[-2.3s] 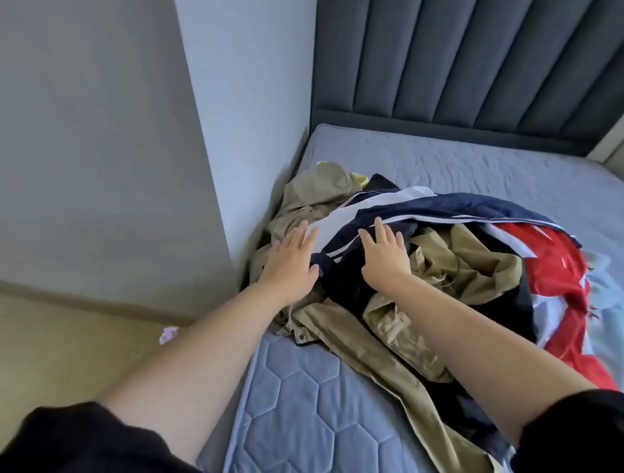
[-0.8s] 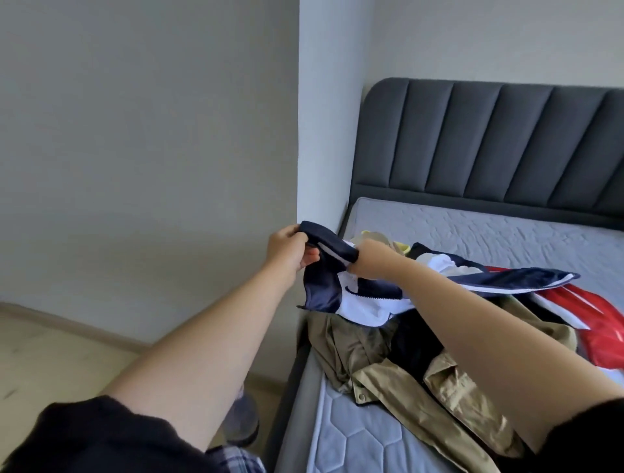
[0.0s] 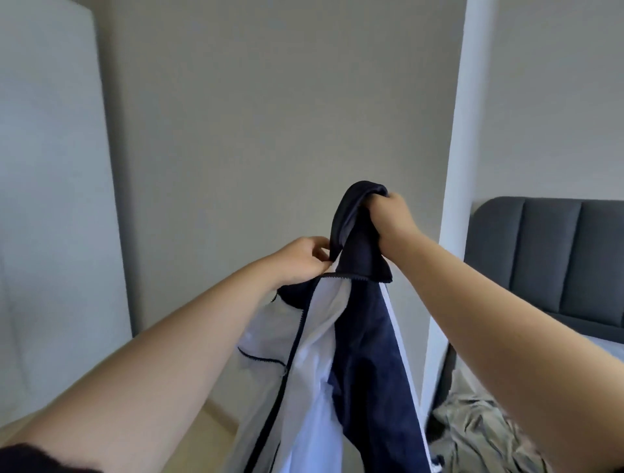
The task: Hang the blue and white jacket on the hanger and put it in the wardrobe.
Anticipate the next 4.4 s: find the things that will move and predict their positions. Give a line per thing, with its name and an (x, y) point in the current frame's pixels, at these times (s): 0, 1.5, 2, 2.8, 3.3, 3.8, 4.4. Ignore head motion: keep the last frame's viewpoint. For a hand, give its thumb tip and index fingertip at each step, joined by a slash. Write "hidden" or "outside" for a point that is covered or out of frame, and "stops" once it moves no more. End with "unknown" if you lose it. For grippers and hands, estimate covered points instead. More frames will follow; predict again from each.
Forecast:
navy and white zip jacket: (331, 356) (238, 366) (250, 369) (257, 412) (265, 410) (297, 405) (311, 394)
left hand: (337, 259)/(344, 255) (205, 250)/(211, 241) (211, 238)/(202, 249) (243, 277)/(241, 282) (248, 279)/(238, 289) (307, 316)/(293, 316) (282, 280)/(283, 279)
right hand: (364, 206)/(358, 204) (278, 244)/(267, 255) (286, 240)/(300, 245) (260, 275)/(268, 290) (279, 278)/(287, 281) (306, 273)/(311, 275) (321, 272)/(325, 278)

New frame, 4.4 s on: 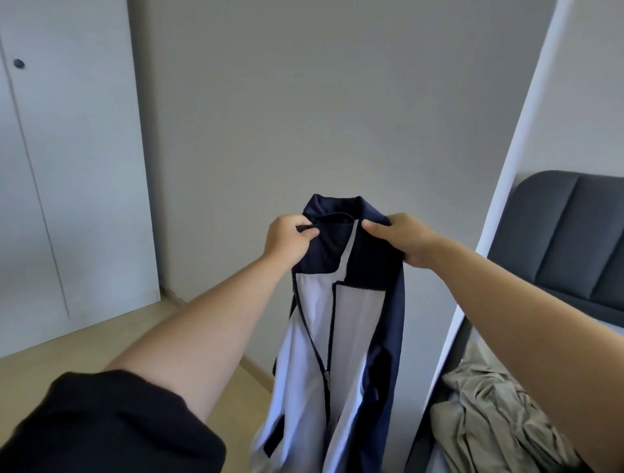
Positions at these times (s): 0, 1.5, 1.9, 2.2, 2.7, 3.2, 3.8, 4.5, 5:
navy and white zip jacket: (336, 346) outside outside outside outside outside outside outside outside
left hand: (315, 231)/(316, 231) (529, 326)/(523, 332) (501, 383)/(498, 388) (524, 367)/(503, 345) outside (391, 455)/(397, 459) outside outside outside
right hand: (359, 227)/(362, 234) outside (600, 424)/(596, 435) (569, 378)/(577, 345) outside outside outside outside outside

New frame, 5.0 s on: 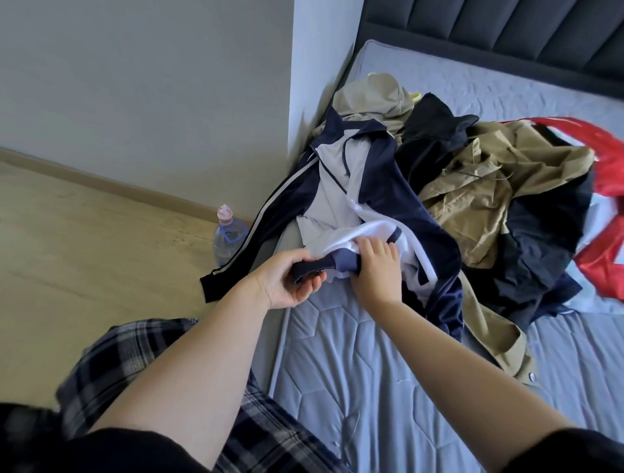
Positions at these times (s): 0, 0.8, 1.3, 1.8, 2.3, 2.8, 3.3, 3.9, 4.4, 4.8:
navy and white zip jacket: (361, 215) (340, 246) (336, 253) (338, 255) (344, 262) (344, 258) (338, 262) (343, 264) (342, 266) (338, 263)
left hand: (316, 258)/(324, 273) (314, 308)/(318, 275) (303, 277)/(277, 273) (299, 262)/(297, 234) (327, 297)/(335, 269) (372, 301)/(369, 274) (377, 326)/(367, 291) (369, 383)/(382, 314) (348, 302)/(357, 283) (296, 262)/(291, 242)
right hand: (355, 271)/(359, 251) (338, 299)/(316, 279) (358, 284)/(378, 280) (396, 259)/(385, 276) (441, 279)/(454, 278) (546, 234)/(569, 205) (416, 286)/(427, 278) (423, 330)/(415, 327) (399, 285)/(414, 280) (400, 251)/(404, 261)

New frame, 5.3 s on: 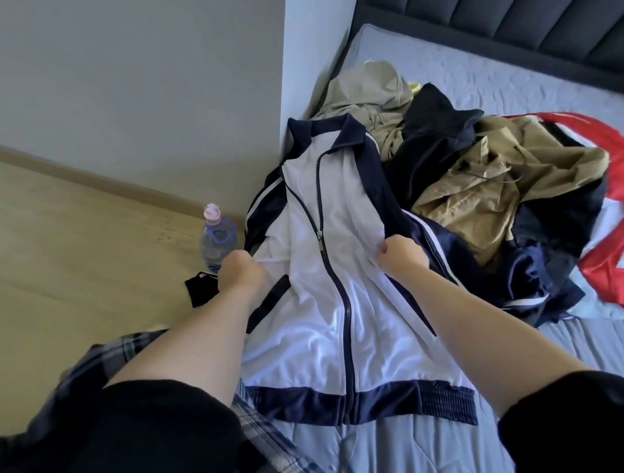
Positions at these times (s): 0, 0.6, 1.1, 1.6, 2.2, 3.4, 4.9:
navy and white zip jacket: (331, 268) (324, 262) (322, 255) (333, 268) (331, 274) (329, 274) (331, 264)
left hand: (249, 264)/(245, 268) (269, 247)/(264, 235) (234, 243)/(232, 241) (303, 252)/(295, 224) (371, 295)/(372, 263) (403, 335)/(405, 302) (584, 298)/(606, 275)
right hand: (380, 251)/(387, 254) (306, 212)/(306, 212) (318, 205)/(318, 216) (338, 221)/(338, 195) (418, 265)/(422, 278) (451, 320)/(452, 319) outside

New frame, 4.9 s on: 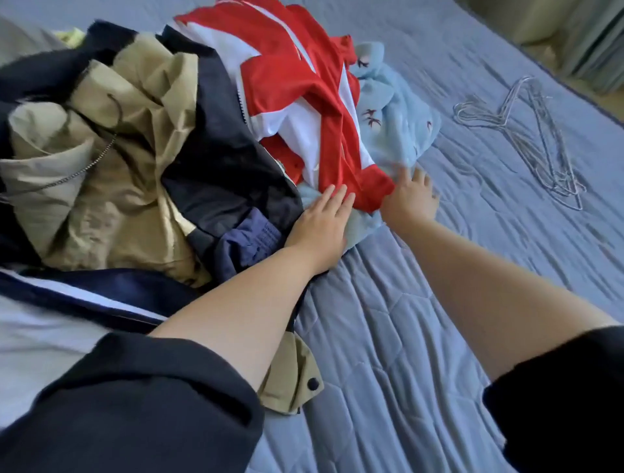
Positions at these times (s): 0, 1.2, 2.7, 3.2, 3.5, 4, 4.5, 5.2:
navy and white zip jacket: (59, 341) (59, 341) (59, 341) (59, 341) (59, 341) (59, 341) (57, 363) (74, 366)
white wire hanger: hidden hidden (362, 325) outside outside outside outside outside
bunch of white wire hangers: (531, 137) (512, 150) (400, 442) (228, 463) stops
left hand: (341, 225)/(349, 187) (435, 185)/(433, 154) (243, 410)/(246, 435) outside outside outside outside outside
right hand: (398, 197)/(405, 170) (481, 150)/(491, 147) (319, 345)/(314, 329) outside unknown

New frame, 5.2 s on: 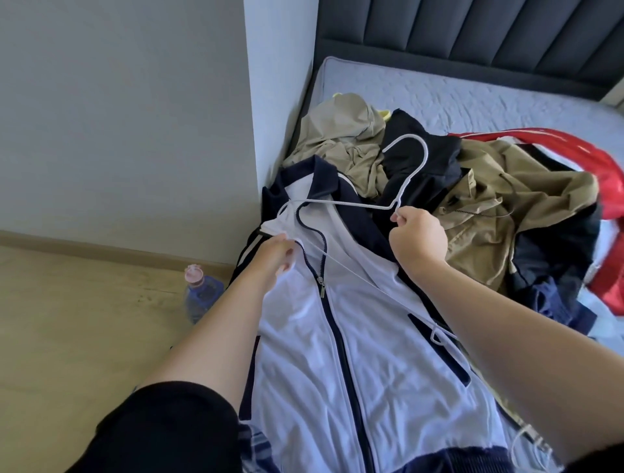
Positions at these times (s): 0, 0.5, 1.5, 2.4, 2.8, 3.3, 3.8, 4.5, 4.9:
navy and white zip jacket: (333, 322) (336, 327) (331, 361) (325, 368) (339, 354) (342, 360) (342, 358) (334, 372) (257, 355)
white wire hanger: (375, 234) (349, 234) (299, 247) (204, 249) (228, 242) (229, 248) (256, 265) (251, 265) (106, 76)
left hand: (291, 250)/(296, 240) (294, 233)/(306, 219) (232, 267)/(232, 255) (177, 274)/(178, 263) (192, 272)/(197, 259) (192, 282)/(201, 270) (219, 284)/(213, 253) (212, 285)/(224, 277) (14, 95)/(34, 87)
right hand: (409, 229)/(393, 221) (376, 228)/(357, 227) (290, 228)/(315, 244) (307, 267)/(305, 267) (376, 213)/(379, 212) (363, 210)/(381, 208) (375, 176)/(370, 179) (273, 241)/(281, 242) (188, 70)/(166, 98)

